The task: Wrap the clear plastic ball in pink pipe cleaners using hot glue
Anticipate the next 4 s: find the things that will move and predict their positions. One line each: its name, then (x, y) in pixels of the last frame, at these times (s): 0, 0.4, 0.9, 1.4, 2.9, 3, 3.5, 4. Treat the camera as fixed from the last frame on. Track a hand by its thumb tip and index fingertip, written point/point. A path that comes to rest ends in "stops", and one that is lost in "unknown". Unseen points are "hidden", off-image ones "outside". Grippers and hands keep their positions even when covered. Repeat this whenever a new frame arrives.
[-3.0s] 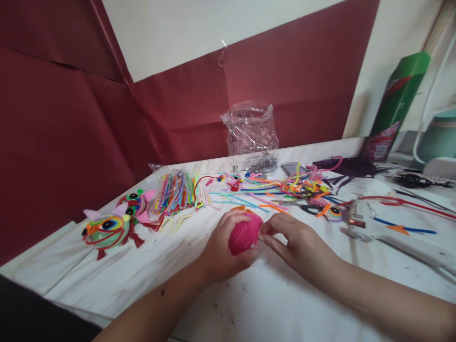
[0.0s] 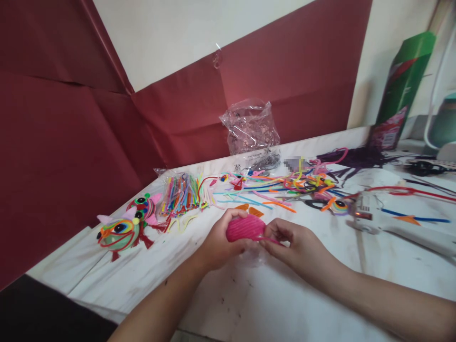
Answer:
clear plastic ball wrapped in pink pipe cleaners: (247, 236) (246, 235) (247, 236) (247, 236) (240, 225) stops
white hot glue gun: (383, 220) (383, 220) (383, 220) (383, 220) (412, 185) (370, 196) (316, 239) (315, 244)
left hand: (258, 242)/(247, 219) (256, 241)/(245, 218) (252, 237)/(247, 220) (256, 246)/(244, 221) (246, 229)/(235, 210) (246, 230)/(234, 211) (248, 231)/(234, 212) (250, 233)/(235, 213)
right hand: (264, 240)/(271, 247) (263, 237)/(269, 248) (264, 237)/(276, 250) (263, 238)/(273, 251) (399, 194)/(389, 213) (355, 207)/(357, 236) (318, 252)/(305, 254) (322, 264)/(304, 243)

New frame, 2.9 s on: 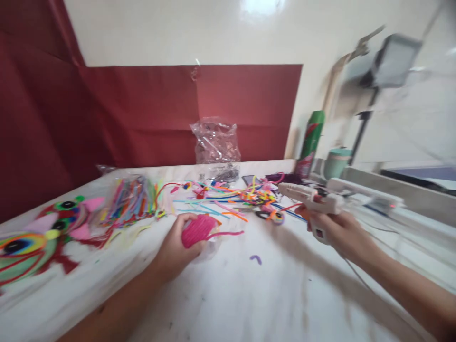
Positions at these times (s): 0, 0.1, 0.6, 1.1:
white hot glue gun: (317, 204) (295, 211) (261, 244) (261, 250)
right hand: (311, 210)/(306, 224) (289, 218)/(289, 242) (264, 257)/(254, 261) (266, 268)/(254, 250)

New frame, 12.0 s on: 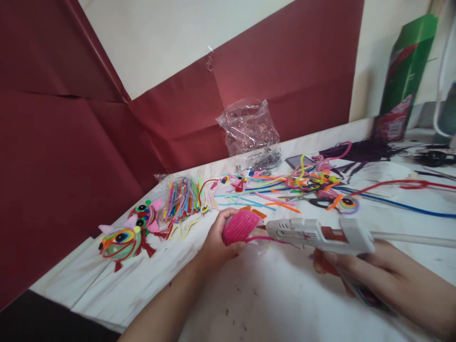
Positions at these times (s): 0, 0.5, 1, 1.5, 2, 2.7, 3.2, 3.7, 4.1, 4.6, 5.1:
white hot glue gun: hidden (325, 249) (327, 246) (328, 252) (330, 252) (333, 230) (397, 177) (377, 207) (386, 209) stops
left hand: (248, 244)/(238, 215) (253, 244)/(240, 216) (253, 243)/(239, 216) (258, 243)/(241, 215) (255, 242)/(241, 215) (252, 242)/(239, 215) (248, 228)/(235, 210) (247, 245)/(242, 215) (250, 250)/(243, 216) (258, 255)/(248, 221) (257, 252)/(248, 223)

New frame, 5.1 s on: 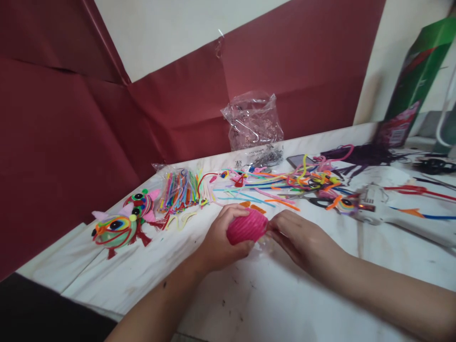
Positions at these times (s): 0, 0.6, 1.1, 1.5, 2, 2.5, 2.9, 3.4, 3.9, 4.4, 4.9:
left hand: (258, 246)/(250, 217) (257, 244)/(248, 218) (256, 243)/(248, 218) (255, 241)/(243, 220) (253, 243)/(242, 222) (248, 242)/(238, 222) (240, 233)/(234, 214) (245, 240)/(236, 219) (254, 249)/(246, 226) (253, 244)/(243, 218) (240, 241)/(239, 216)
right hand: (270, 232)/(272, 241) (270, 231)/(273, 242) (273, 231)/(272, 239) (270, 234)/(269, 241) (269, 231)/(272, 242) (265, 235)/(265, 244) (266, 232)/(263, 237) (266, 235)/(266, 240) (268, 238)/(271, 244) (273, 221)/(275, 233) (266, 241)/(265, 242)

